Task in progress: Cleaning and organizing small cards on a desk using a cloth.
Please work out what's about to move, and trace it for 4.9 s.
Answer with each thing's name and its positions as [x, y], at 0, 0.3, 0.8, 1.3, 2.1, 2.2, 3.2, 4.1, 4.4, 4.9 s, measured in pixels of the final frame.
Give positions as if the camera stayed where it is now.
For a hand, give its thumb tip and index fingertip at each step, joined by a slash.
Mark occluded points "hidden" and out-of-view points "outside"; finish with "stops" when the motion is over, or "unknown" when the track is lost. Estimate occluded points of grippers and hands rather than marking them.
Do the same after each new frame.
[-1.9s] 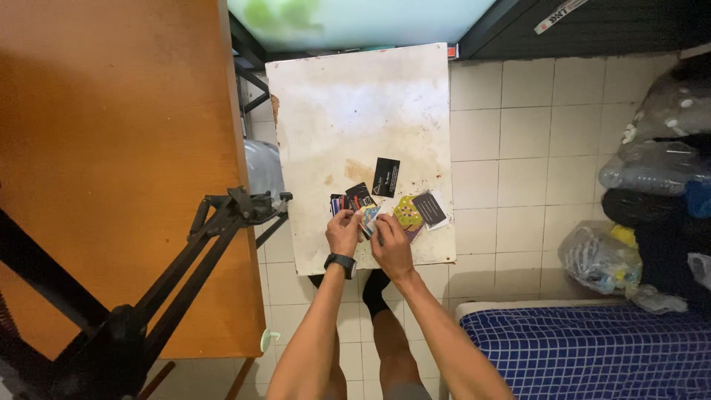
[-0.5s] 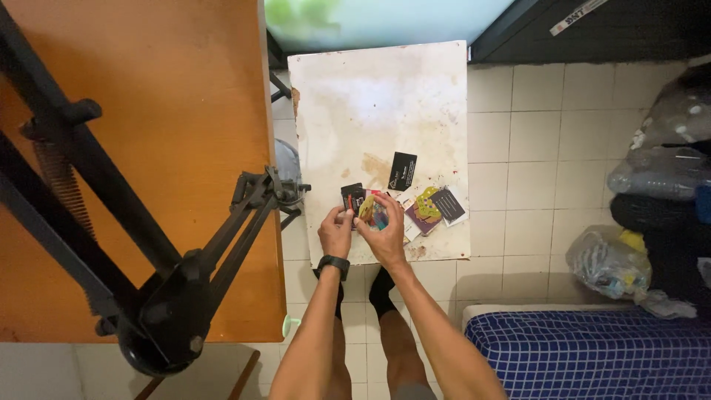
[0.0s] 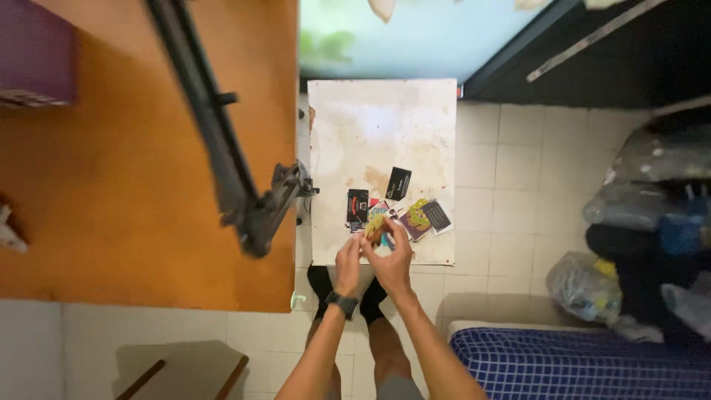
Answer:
yellow illustrated card: [377, 230] [355, 292] outside outside outside outside outside outside outside outside
gray cloth: [9, 228] [9, 228] [9, 228] [9, 228] outside outside outside outside outside outside
left hand: [355, 237]/[366, 236] [328, 289]/[363, 275] outside/[94, 399] outside outside outside outside outside outside outside
right hand: [363, 240]/[383, 217] [338, 317]/[363, 282] outside outside outside outside outside outside outside outside

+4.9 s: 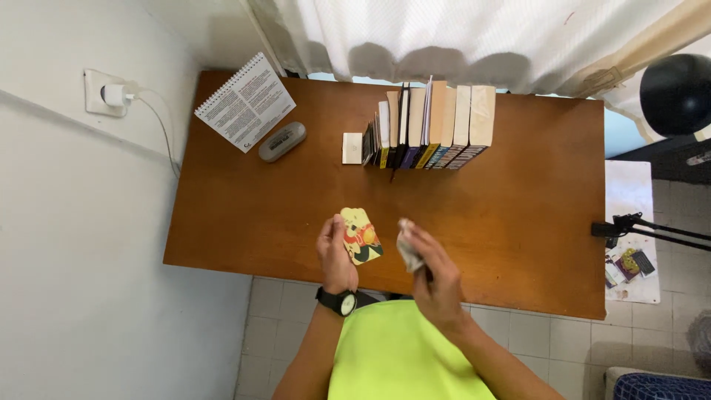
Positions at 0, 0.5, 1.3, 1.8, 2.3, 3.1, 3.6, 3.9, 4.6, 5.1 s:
yellow illustrated card: [360, 236] [374, 229] [373, 238] [349, 230] [343, 195] [364, 145] stops
gray cloth: [409, 251] [376, 238] [376, 241] [389, 228] [399, 241] stops
left hand: [335, 218]/[349, 218] [352, 221]/[369, 219] [362, 231]/[395, 213] [331, 222]/[336, 222] [333, 183]/[336, 182] [353, 144]/[364, 144] [349, 154]/[347, 117] [345, 154]/[346, 121] [342, 156]/[344, 125] [356, 182]/[352, 158]
right hand: [416, 264]/[400, 242] [396, 272]/[374, 255] [394, 264]/[378, 235] [399, 238]/[390, 224] [344, 198]/[348, 193] [357, 155]/[365, 151] [348, 160]/[354, 148] [351, 161]/[357, 153] [353, 160]/[358, 155] [376, 189]/[380, 180]

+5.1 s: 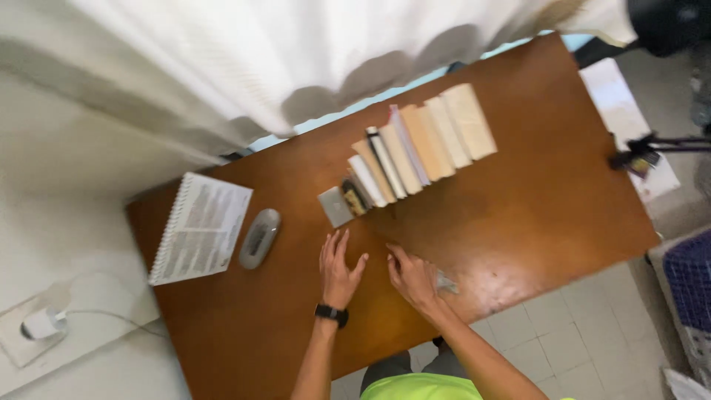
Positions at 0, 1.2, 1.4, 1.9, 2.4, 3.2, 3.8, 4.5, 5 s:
left hand: [365, 255]/[346, 231] outside outside [696, 196]/[682, 184] [639, 198]/[621, 181] [646, 185]/[635, 172] [621, 185]/[609, 181] [630, 178]/[618, 176] [628, 174]/[626, 178]
right hand: [392, 256]/[391, 242] outside outside [692, 189]/[686, 186] [653, 176]/[655, 158] [659, 165]/[660, 152] [657, 169]/[660, 153] [664, 151]/[663, 149] [662, 156]/[659, 152]

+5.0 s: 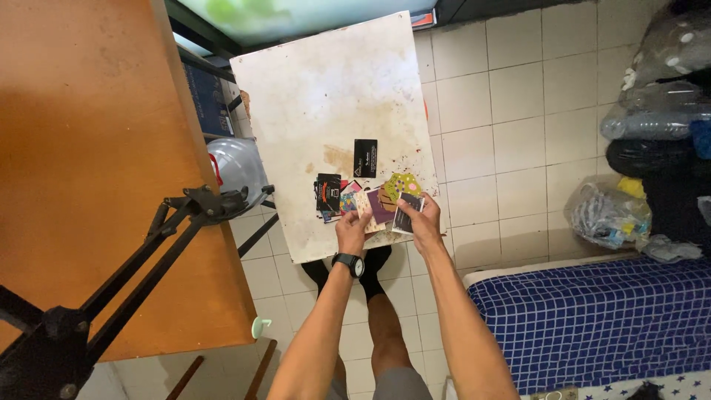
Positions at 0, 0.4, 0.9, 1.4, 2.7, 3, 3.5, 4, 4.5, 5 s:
cream patterned card: [364, 210] [347, 224] [349, 242] [294, 351] outside outside outside outside outside outside
left hand: [369, 210]/[369, 213] [345, 224]/[347, 224] [344, 245]/[351, 242] [286, 349]/[303, 340] outside outside outside outside outside outside
right hand: [398, 201]/[404, 193] [400, 199]/[418, 192] [394, 210]/[414, 199] [307, 373]/[310, 365] outside outside outside outside outside outside

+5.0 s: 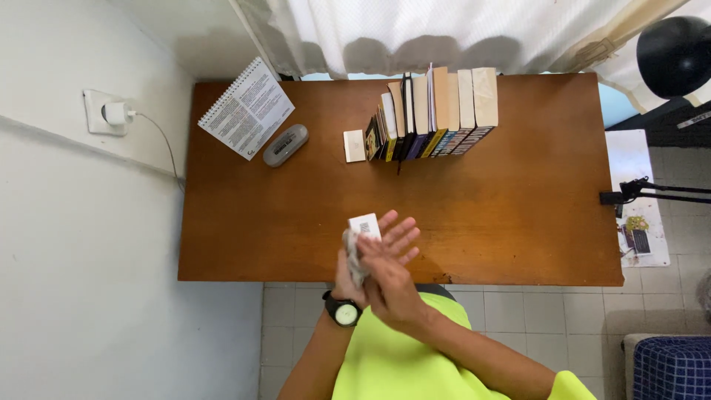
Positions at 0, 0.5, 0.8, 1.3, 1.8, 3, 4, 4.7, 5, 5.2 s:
gray cloth: [354, 257] [402, 216] [391, 248] [381, 254] [382, 233] [397, 236] stops
cream patterned card: [366, 234] [392, 237] [389, 231] [377, 230] [341, 226] [366, 136] [370, 139] hidden hidden hidden
left hand: [348, 229]/[394, 215] [379, 224]/[394, 223] [372, 223]/[387, 223] [359, 224]/[376, 215] [322, 217]/[334, 216] [357, 144]/[366, 140] [360, 171]/[365, 168] [541, 330]/[544, 327] [630, 363]/[630, 361] [652, 352]/[650, 349]
right hand: [377, 268]/[365, 249] [420, 233]/[413, 218] [411, 264]/[396, 251] [411, 270]/[397, 260] [389, 241]/[382, 229] [363, 151]/[369, 152] [384, 175]/[386, 172] [591, 361]/[591, 351] [668, 380]/[665, 371] [690, 359]/[685, 352]

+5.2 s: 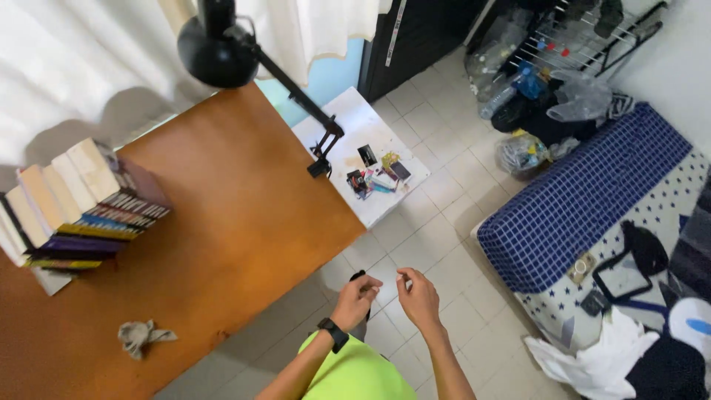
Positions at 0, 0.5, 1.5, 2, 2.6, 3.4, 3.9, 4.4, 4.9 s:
gray cloth: [141, 337] [141, 337] [141, 337] [141, 337] [141, 337] [141, 337] [141, 337] outside outside
teal card with colorful top: [379, 186] [379, 186] [368, 182] [376, 184] [388, 169] outside outside outside outside
left hand: [375, 289]/[378, 286] [409, 219]/[407, 214] [375, 191]/[371, 197] [374, 191]/[374, 196] [385, 180]/[386, 185] outside outside outside outside
right hand: [398, 276]/[399, 270] [418, 209]/[417, 206] [383, 176]/[379, 164] [384, 174]/[384, 166] [400, 171]/[397, 171] [253, 391]/[255, 382] [139, 380]/[114, 374] outside outside

